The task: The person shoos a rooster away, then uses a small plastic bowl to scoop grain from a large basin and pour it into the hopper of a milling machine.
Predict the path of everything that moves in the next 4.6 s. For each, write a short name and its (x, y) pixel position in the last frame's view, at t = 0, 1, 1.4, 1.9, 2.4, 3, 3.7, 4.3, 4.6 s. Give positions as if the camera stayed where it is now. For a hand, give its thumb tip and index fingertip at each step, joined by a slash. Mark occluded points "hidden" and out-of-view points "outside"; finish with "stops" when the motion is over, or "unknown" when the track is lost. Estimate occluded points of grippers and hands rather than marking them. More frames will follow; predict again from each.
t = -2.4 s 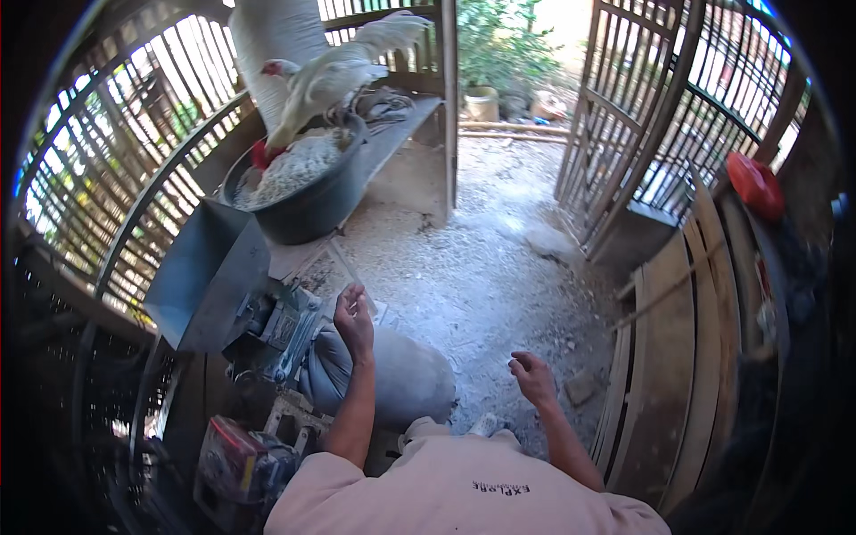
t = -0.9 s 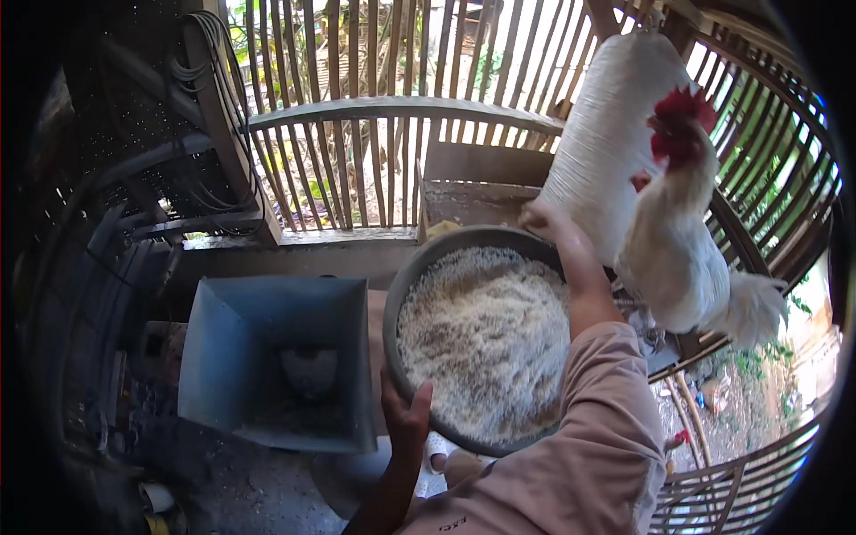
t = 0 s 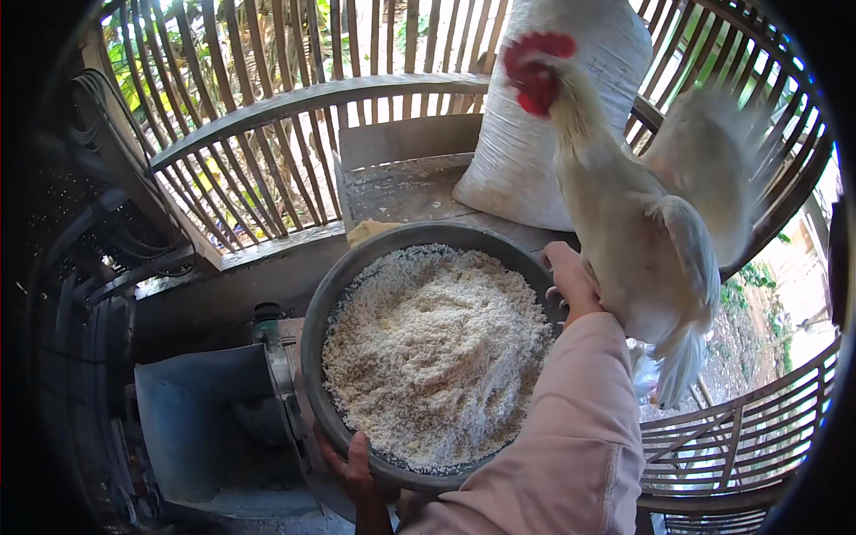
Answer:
white rooster: (635, 234) (477, 136) (692, 258) (586, 443) (586, 443) hidden hidden hidden hidden
small blue plastic bowl: hidden hidden hidden hidden hidden (615, 247) (575, 236) (492, 322) (472, 315)
left hand: (357, 438)/(317, 419) (303, 436)/(235, 367) outside/(244, 507) (377, 513)/(362, 493) (362, 459)/(342, 436) (412, 496)/(367, 501) (376, 472)/(328, 443) (366, 449)/(319, 433) (370, 450)/(327, 434)
right hand: (546, 249)/(550, 268) (351, 71)/(377, 51) (621, 90)/(642, 55) (602, 414)/(615, 419) (650, 330)/(647, 327) (625, 257)/(628, 258) (609, 217)/(595, 197) (498, 307)/(483, 302) (467, 329)/(455, 326)

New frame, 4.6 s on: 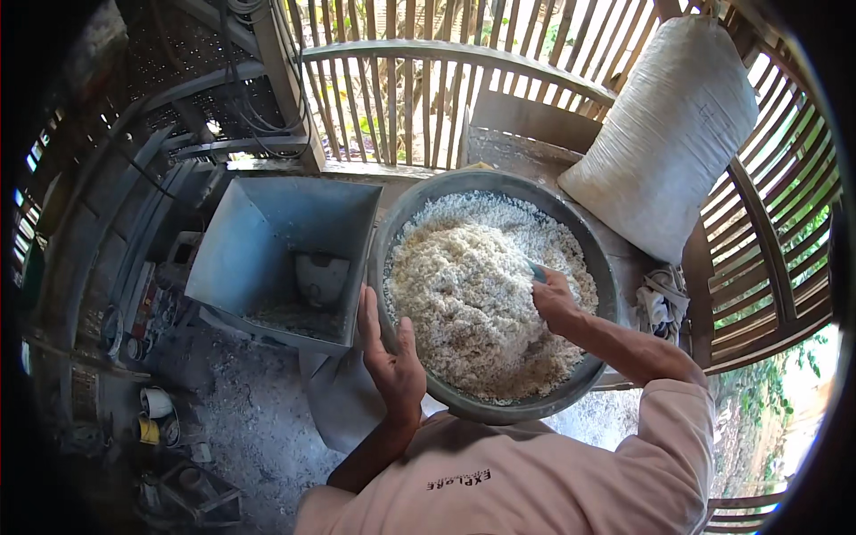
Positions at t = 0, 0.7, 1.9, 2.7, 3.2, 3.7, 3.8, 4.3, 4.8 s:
small blue plastic bowl: (536, 273) (538, 255) (278, 224) (525, 237) (519, 248) (520, 240) (515, 218) (338, 129) (267, 216)
left hand: (401, 324)/(372, 291) (257, 272)/(245, 252) (254, 281)/(212, 249) (446, 314)/(448, 289) (433, 304)/(439, 287) (430, 297)/(436, 285) (432, 299)/(437, 288) (428, 304)/(430, 287) (229, 254)/(223, 240)
right hand: (528, 283)/(518, 277) (571, 236)/(553, 220) (307, 200)/(274, 182) (538, 224)/(526, 211) (515, 257)/(504, 252) (549, 230)/(539, 221) (544, 205)/(532, 198) (369, 89)/(351, 79) (300, 198)/(266, 177)

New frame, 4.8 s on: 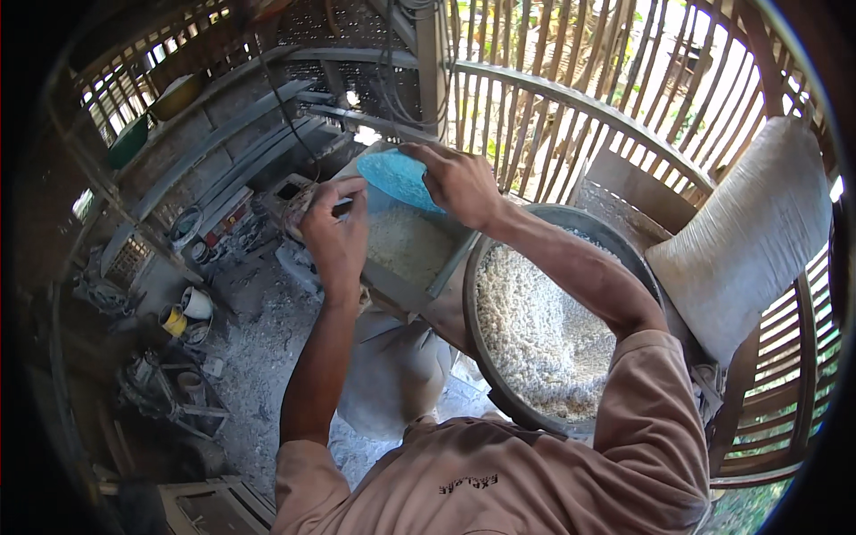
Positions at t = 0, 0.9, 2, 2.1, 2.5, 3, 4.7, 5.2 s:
small blue plastic bowl: (401, 179) (622, 320) (564, 210) (528, 175) (415, 164) (537, 179) (604, 320) (604, 320)
left hand: (361, 193)/(360, 180) (541, 279)/(542, 259) (517, 136)/(514, 119) (483, 93)/(479, 79) (385, 131)/(387, 123) (397, 183)/(411, 173) (398, 442)/(400, 441) (416, 431)/(416, 428)
right hand: (434, 176)/(412, 150) (637, 313)/(632, 303) (596, 211)/(581, 200) (567, 172)/(550, 163) (449, 148)/(432, 120) (569, 174)/(564, 146) (517, 438)/(521, 450) (539, 372)/(527, 370)

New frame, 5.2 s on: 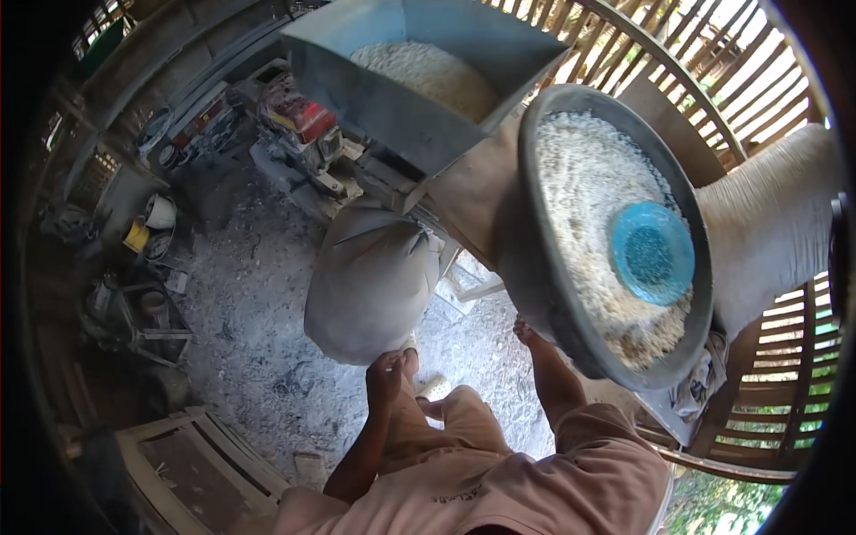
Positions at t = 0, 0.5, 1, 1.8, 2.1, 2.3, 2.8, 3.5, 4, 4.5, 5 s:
small blue plastic bowl: (651, 253) (651, 253) (651, 253) (635, 254) (671, 227) (665, 204) (623, 213) (646, 94) outside (612, 54) (648, 216)
left hand: (399, 359)/(398, 356) (375, 374)/(374, 373) (460, 312)/(468, 319) (606, 251)/(575, 249) (608, 295)/(573, 301) (599, 284)/(569, 293) (571, 259)/(557, 250) (391, 159)/(377, 156) (385, 159)/(380, 159) (364, 126)/(366, 150) (363, 123)/(365, 145)
right hand: (539, 306)/(525, 301) (525, 300)/(514, 301) (595, 364)/(585, 400) (661, 245)/(674, 236) (694, 216)/(705, 205) (686, 197)/(688, 188) (646, 211)/(638, 208) (674, 80)/(651, 74) outside (663, 51)/(650, 26) (682, 214)/(680, 197)

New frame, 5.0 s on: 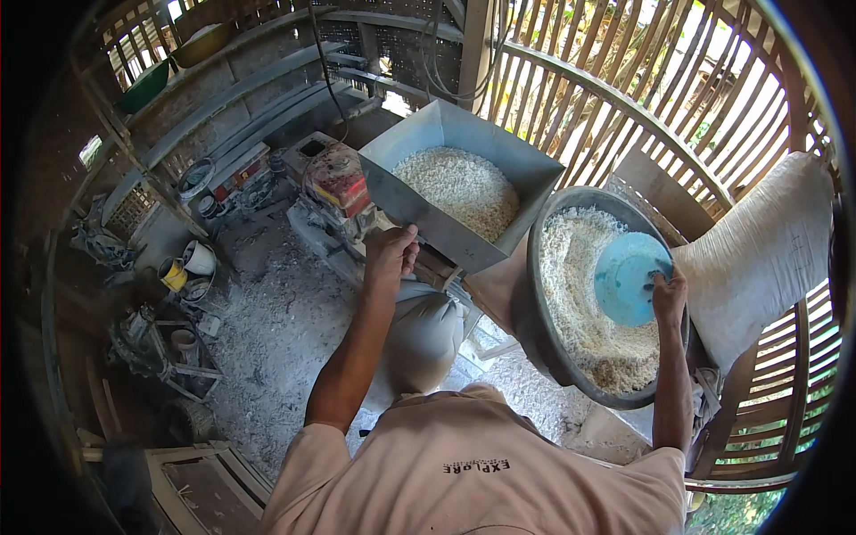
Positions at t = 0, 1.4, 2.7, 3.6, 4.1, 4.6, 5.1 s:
left hand: (411, 224)/(412, 239) (452, 270)/(449, 248) (439, 270)/(442, 259) (439, 264)/(439, 244) stops
right hand: (659, 274)/(657, 260) (658, 284)/(656, 273) (653, 290)/(650, 276) stops

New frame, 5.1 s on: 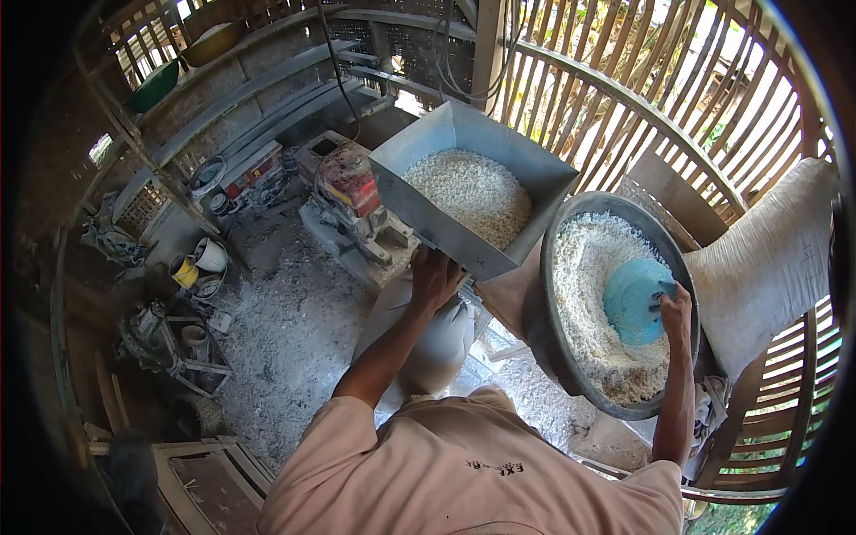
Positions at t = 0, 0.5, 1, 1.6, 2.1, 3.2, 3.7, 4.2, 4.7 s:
small blue plastic bowl: (639, 301) (639, 301) (646, 296) (626, 329) (632, 335) stops
left hand: (455, 265)/(453, 247) (457, 280)/(451, 281) (609, 307)/(621, 288) (607, 318)/(604, 312) (685, 310)/(679, 291) (634, 277)/(627, 277) (631, 279)/(625, 277) (629, 276)/(624, 275) (546, 314)/(537, 312)
right hand: (664, 298)/(659, 283) (664, 298)/(660, 284) (673, 293)/(673, 276) (629, 321)/(631, 301) (647, 288)/(635, 262) (661, 280)/(656, 274) (669, 293)/(655, 278) (626, 322)/(636, 293) (634, 315)/(640, 291)

